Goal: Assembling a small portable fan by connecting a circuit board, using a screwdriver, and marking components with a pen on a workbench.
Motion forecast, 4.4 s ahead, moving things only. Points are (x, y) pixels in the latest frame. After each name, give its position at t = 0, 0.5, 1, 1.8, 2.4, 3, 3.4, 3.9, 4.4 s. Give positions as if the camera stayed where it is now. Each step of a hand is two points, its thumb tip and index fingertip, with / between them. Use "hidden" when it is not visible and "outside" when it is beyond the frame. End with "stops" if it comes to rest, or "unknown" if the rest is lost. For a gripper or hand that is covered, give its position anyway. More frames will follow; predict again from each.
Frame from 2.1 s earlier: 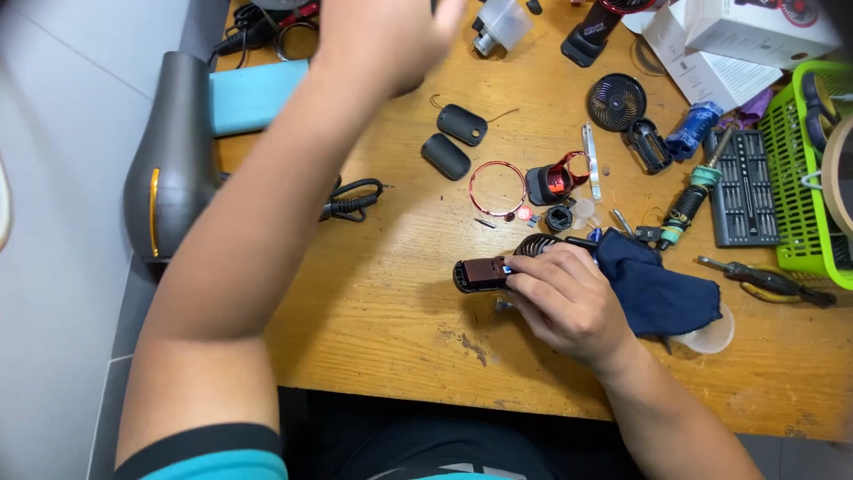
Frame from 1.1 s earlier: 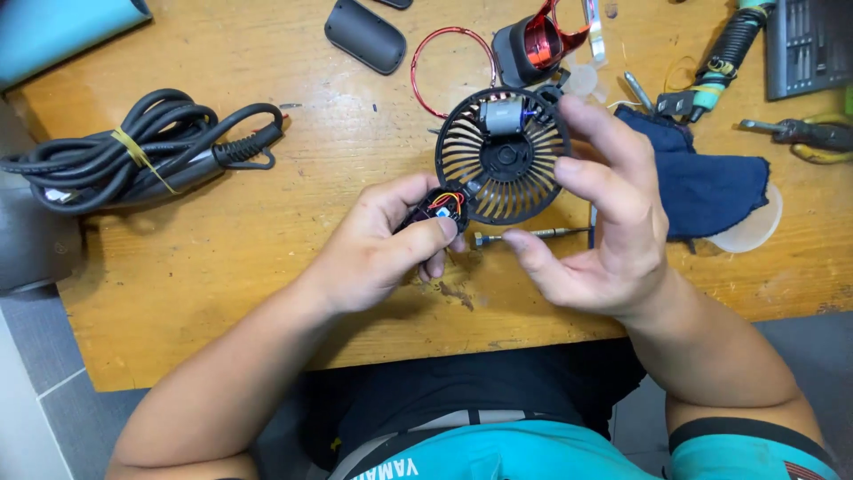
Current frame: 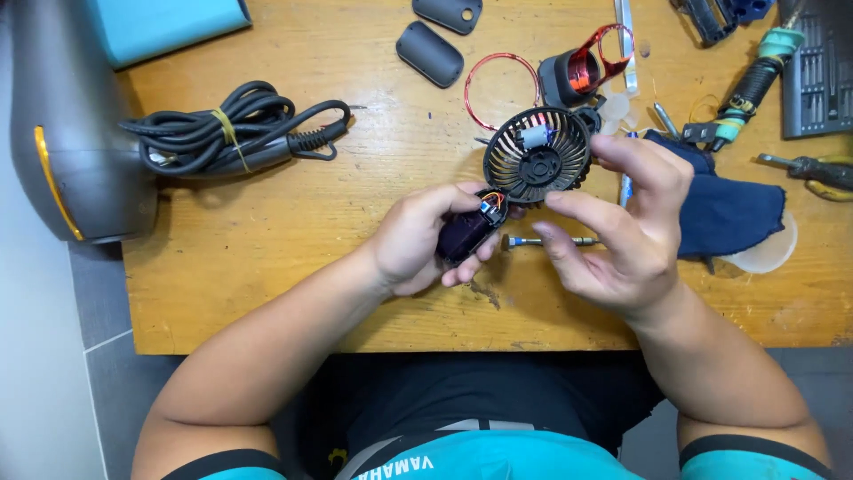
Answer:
black portable fan body with round grille: (513, 184) (526, 199) (534, 192) (539, 199) (540, 210) (531, 195) stops
small silver motor: (536, 137) (554, 162) (552, 138) (564, 151) (562, 167) (562, 165) (549, 170) (547, 171) (540, 174)
left hand: (473, 197)/(510, 209) (485, 202)/(507, 231) (495, 222)/(515, 228) (503, 241)/(519, 230) (506, 263)/(521, 232) (507, 241)/(521, 210) (506, 243)/(526, 206) (508, 244)/(523, 216) (508, 249)/(520, 223)
right hand: (545, 218)/(565, 193) (523, 230)/(529, 214) (523, 224)/(515, 230) (572, 187)/(583, 163) (570, 163)/(581, 159) (571, 163)/(567, 173) (560, 169)/(548, 177) (555, 170)/(556, 175) (550, 177)/(549, 181)

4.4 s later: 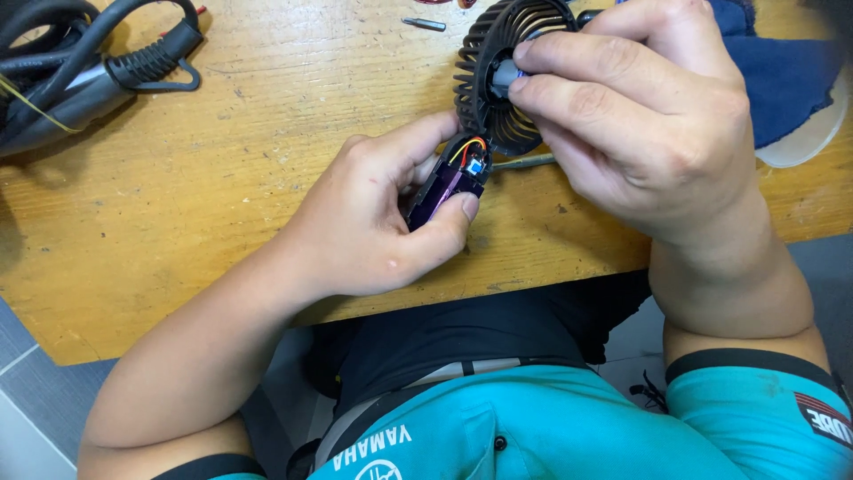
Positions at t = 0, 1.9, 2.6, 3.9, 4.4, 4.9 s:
black portable fan body with round grille: (490, 123) (404, 114) (408, 95) stops
small silver motor: (507, 77) (400, 63) (399, 56) stops
black plastic motor cover: hidden hidden (650, 88) (629, 197) hidden hidden
navy blue cloth: (782, 80) (782, 80) (782, 80) (805, 104) (575, 206) (631, 234)
left hand: (470, 202)/(482, 160) (427, 181)/(390, 208) (424, 231)/(408, 231) (598, 214)/(616, 194) (559, 233)/(553, 216) (595, 248)/(586, 234)
right hand: (521, 83)/(519, 90) (691, 140)/(709, 105) (680, 126)/(672, 117) outside (606, 278)/(661, 217) (606, 272)/(626, 206)

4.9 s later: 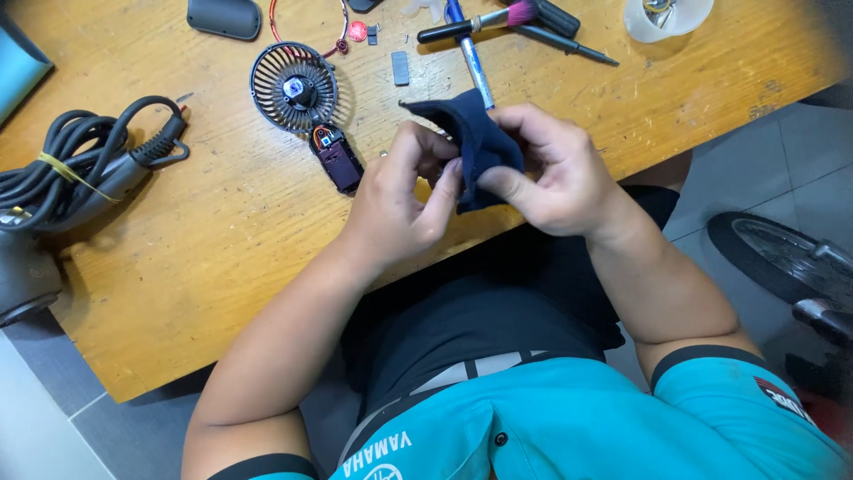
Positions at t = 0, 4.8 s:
left hand: (459, 167)/(444, 157) outside
right hand: (476, 184)/(472, 132) (565, 227)/(558, 184)

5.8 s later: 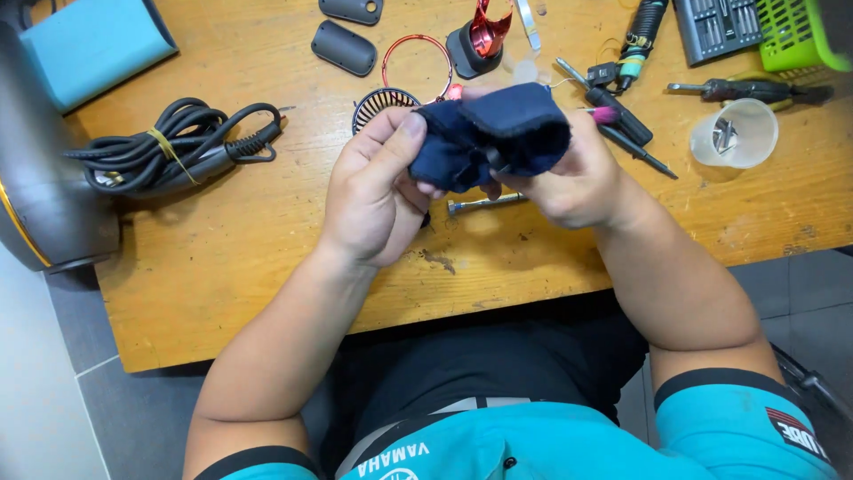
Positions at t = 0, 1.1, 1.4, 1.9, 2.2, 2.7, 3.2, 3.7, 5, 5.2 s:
navy blue cloth: (490, 133) (492, 129) (449, 94) (510, 133) (488, 165) (476, 165) (470, 161) (485, 161) (503, 116) (503, 120)
left hand: (413, 123)/(416, 137) (448, 160)/(461, 138) (412, 131)/(406, 106) (429, 133)/(420, 90) (441, 148)/(454, 131) (439, 157)/(447, 136) (430, 152)/(442, 138) (444, 160)/(450, 158) (393, 177)/(388, 101) (374, 147)/(371, 83)
right hand: (493, 164)/(469, 106) (495, 147)/(491, 163) (547, 120)/(517, 97) (553, 127)/(566, 132) (528, 163)/(532, 146) (489, 176)/(498, 157) (494, 175)/(505, 136) (506, 163)/(494, 143) (526, 117)/(535, 96) (519, 123)/(529, 101)

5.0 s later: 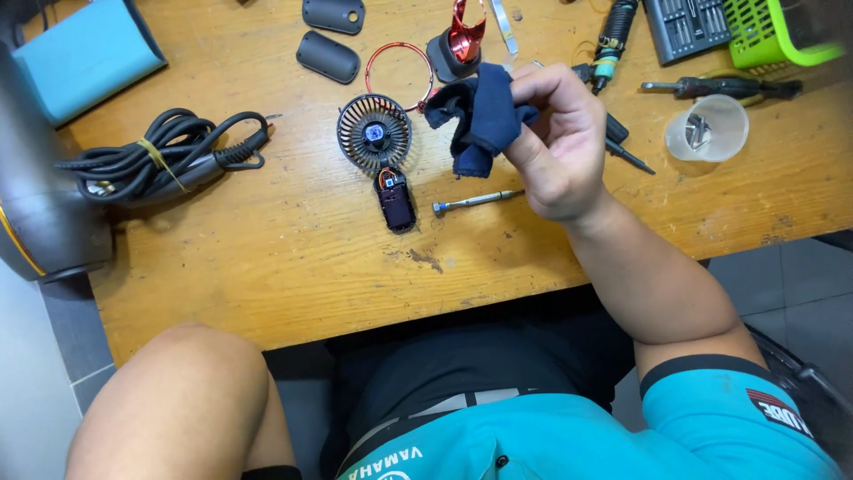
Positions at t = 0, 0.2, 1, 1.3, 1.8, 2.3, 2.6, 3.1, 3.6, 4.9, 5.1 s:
black plastic motor cover: hidden hidden hidden hidden hidden hidden hidden (457, 152) (460, 143) (442, 133) (438, 125)
navy blue cloth: (480, 117) (480, 121) (495, 112) (485, 137) (474, 148) (472, 148) (470, 146) (471, 126) (469, 117) (479, 126) (475, 131)
left hand: (372, 177)/(363, 105) (354, 149)/(348, 88) (341, 143)/(360, 109) (456, 150)/(461, 117) (439, 148)/(458, 121) (442, 155)/(455, 139) (429, 144)/(444, 125) (439, 136)/(442, 108) (438, 137)/(452, 121) (463, 162)/(471, 129) (463, 162)/(463, 119)
right hand: (501, 118)/(510, 98) (495, 123)/(504, 103) (518, 120)/(517, 98) (509, 123)/(497, 126) (480, 151)/(489, 144) (479, 151)/(481, 142) (487, 139)/(490, 145) (468, 157)/(444, 112) (481, 130)/(475, 118) (507, 152)/(486, 126) (490, 142)/(477, 121)

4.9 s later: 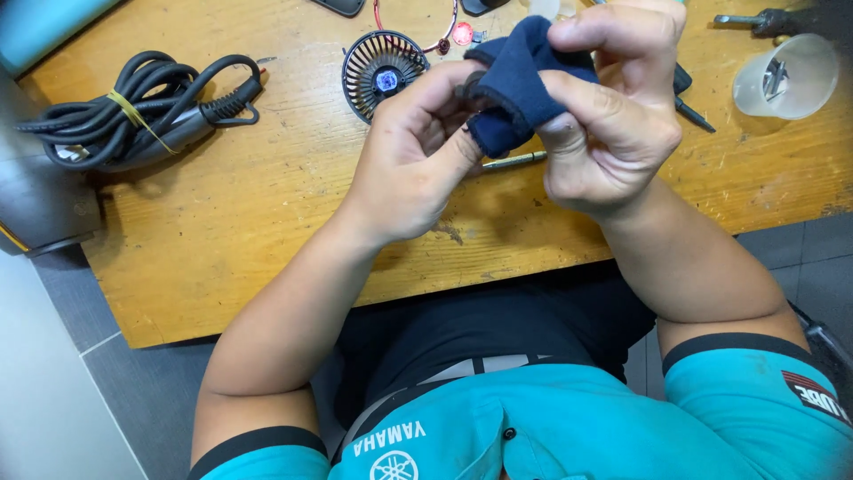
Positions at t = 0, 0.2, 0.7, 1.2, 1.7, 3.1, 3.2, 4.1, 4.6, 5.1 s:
black plastic motor cover: (473, 92) (468, 81) (456, 54) (398, 21) (414, 50) (472, 100) (474, 113) (496, 88) (485, 107) (503, 113)
navy blue cloth: (522, 83) (515, 89) (556, 46) (541, 40) (536, 45) (529, 87) (536, 65) (543, 106) (508, 101) (517, 105)
left hand: (498, 129)/(508, 85) (497, 128)/(498, 72) (461, 91)/(441, 26) (377, 61)/(372, 14) (365, 67)/(386, 16) (438, 100)/(470, 73) (432, 100)/(465, 73) (491, 110)/(492, 80) (482, 119)/(490, 92) (497, 129)/(502, 102)
right hand: (560, 120)/(532, 84) (537, 106)/(520, 77) (624, 25)/(607, 19) (625, 40)/(610, 50) (634, 28)/(588, 49) (604, 33)/(582, 46) (611, 32)/(578, 23) (628, 168)/(684, 62) (595, 271)/(644, 167) (645, 201)/(632, 122)

